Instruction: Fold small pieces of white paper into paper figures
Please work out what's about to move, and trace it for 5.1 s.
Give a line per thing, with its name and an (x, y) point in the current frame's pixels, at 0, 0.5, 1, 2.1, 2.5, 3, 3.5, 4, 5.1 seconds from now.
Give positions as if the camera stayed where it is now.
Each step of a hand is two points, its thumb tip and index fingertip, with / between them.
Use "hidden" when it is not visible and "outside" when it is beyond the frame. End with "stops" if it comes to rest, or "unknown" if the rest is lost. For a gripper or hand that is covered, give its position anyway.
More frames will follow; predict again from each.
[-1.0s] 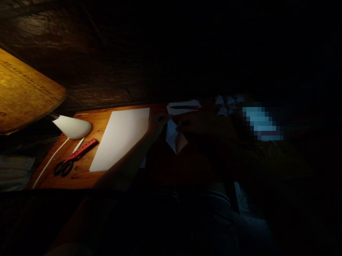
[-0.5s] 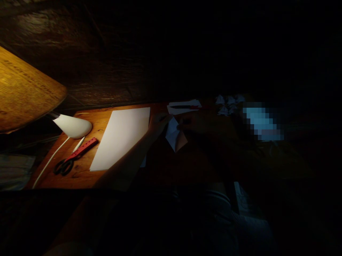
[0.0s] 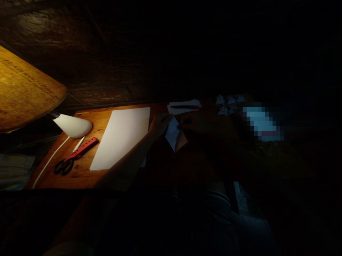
small folded white paper: (175, 134) (175, 134) (175, 135) (176, 129) (176, 127) (177, 124) (177, 122) (176, 124) (175, 133)
left hand: (175, 114)/(169, 123) (175, 115)/(169, 123) (177, 116)/(170, 124) (175, 115)/(170, 123) (173, 118)/(168, 124) (172, 118)/(168, 123) (170, 119)/(165, 123) (174, 120)/(168, 123) (178, 124)/(172, 126)
right hand: (177, 128)/(182, 128) (176, 127)/(181, 128) (173, 129)/(180, 129) (177, 122)/(186, 124) (178, 120)/(187, 122) (180, 118)/(187, 121) (180, 116)/(187, 120) (177, 119)/(185, 121) (174, 122)/(177, 121)

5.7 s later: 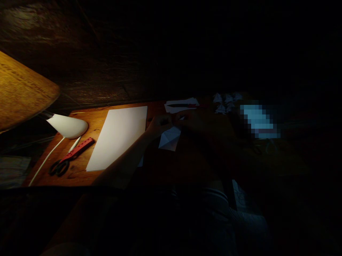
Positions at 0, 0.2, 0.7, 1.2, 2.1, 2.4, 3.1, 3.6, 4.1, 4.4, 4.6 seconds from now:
small folded white paper: (170, 136) (171, 136) (169, 135) (169, 134) (168, 132) (169, 130) (168, 132) (169, 133) (171, 132) (171, 132) (174, 129)
right hand: (174, 123)/(175, 124) (173, 123)/(176, 123) (176, 119)/(180, 120) (174, 118)/(182, 120) (178, 115)/(183, 117) (172, 118)/(179, 119) (171, 122)/(173, 121) (172, 121)/(173, 120) (173, 120)/(177, 119) (173, 121)/(178, 119) (175, 117)/(180, 116)

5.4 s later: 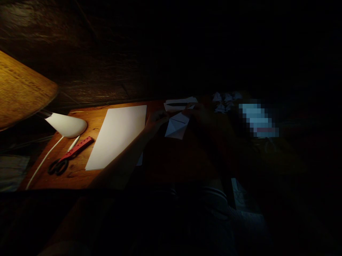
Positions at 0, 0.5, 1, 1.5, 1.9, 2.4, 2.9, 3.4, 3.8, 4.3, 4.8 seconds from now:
small folded white paper: (177, 125) (174, 127) (167, 132) (169, 135) (166, 137) (167, 134) (166, 136) (169, 131) (167, 127) (167, 126) (170, 124)
left hand: (169, 119)/(166, 120) (168, 121)/(166, 121) (174, 121)/(167, 123) (176, 126)/(168, 126) (174, 127)/(165, 127) (173, 125)/(164, 126) (174, 125)/(167, 125) (171, 123)/(164, 124) (166, 120)/(159, 121) stops
right hand: (181, 112)/(186, 111) (178, 115)/(184, 113) (172, 119)/(175, 119) (174, 123)/(175, 122) (174, 123)/(177, 123) (178, 115)/(181, 117) (172, 121)/(180, 122) (177, 116)/(185, 118) (178, 113)/(186, 116) (179, 111)/(186, 114) (181, 108)/(187, 112)

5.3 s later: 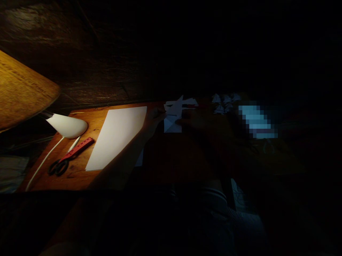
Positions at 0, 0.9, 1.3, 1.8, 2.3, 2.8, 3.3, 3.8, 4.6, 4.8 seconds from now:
small folded white paper: (173, 117) (173, 122) (174, 124) (178, 126) (179, 127) (175, 128) (174, 133) (172, 126) (176, 127) (176, 128)
right hand: (174, 123)/(175, 120) (175, 125)/(175, 125) (175, 125)/(174, 125) (180, 121)/(177, 118) (177, 120)/(178, 120) (175, 121)/(180, 123) (173, 125)/(180, 127) (173, 121)/(178, 125) (172, 122)/(175, 125) (170, 124)/(175, 125)

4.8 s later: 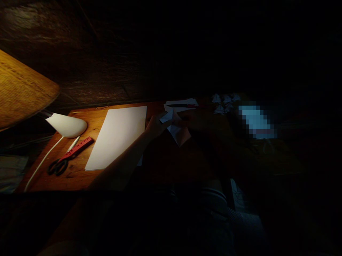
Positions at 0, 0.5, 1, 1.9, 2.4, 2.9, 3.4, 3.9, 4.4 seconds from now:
small folded white paper: (176, 128) (168, 113) (172, 117) (178, 112) (171, 108) (174, 111) (172, 111) (173, 112) (172, 119)
left hand: (175, 121)/(170, 118) (163, 109)/(160, 107) (170, 119)/(165, 115) (174, 120)/(169, 118) (166, 113)/(162, 113) (170, 115)/(165, 116) (169, 116)/(166, 110) (171, 114)/(166, 113) (172, 115)/(170, 115)
right hand: (170, 124)/(175, 125) (175, 117)/(176, 114) (178, 112)/(180, 112) (176, 111)/(180, 106) (174, 115)/(181, 100) (175, 114)/(179, 101) (175, 116)/(174, 110) (173, 114)/(175, 112) (173, 115)/(175, 114)

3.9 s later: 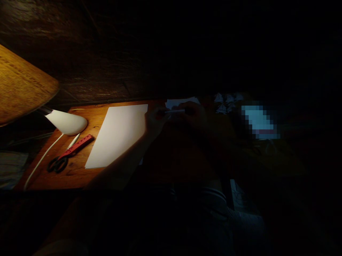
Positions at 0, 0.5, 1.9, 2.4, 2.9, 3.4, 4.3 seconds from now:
small folded white paper: (174, 110) (173, 117) (175, 123) (177, 121) (176, 125) (177, 128) (176, 123)
left hand: (172, 113)/(168, 111) (173, 113)/(171, 114) (172, 115)/(168, 117) (165, 106)/(166, 115) (172, 116)/(169, 121) (173, 119)/(170, 122) (168, 115)/(165, 118)
right hand: (175, 113)/(176, 110) (174, 113)/(176, 113) (176, 112)/(182, 117) (177, 112)/(181, 116) (176, 115)/(178, 118) (174, 118)/(177, 121) (178, 113)/(183, 116)

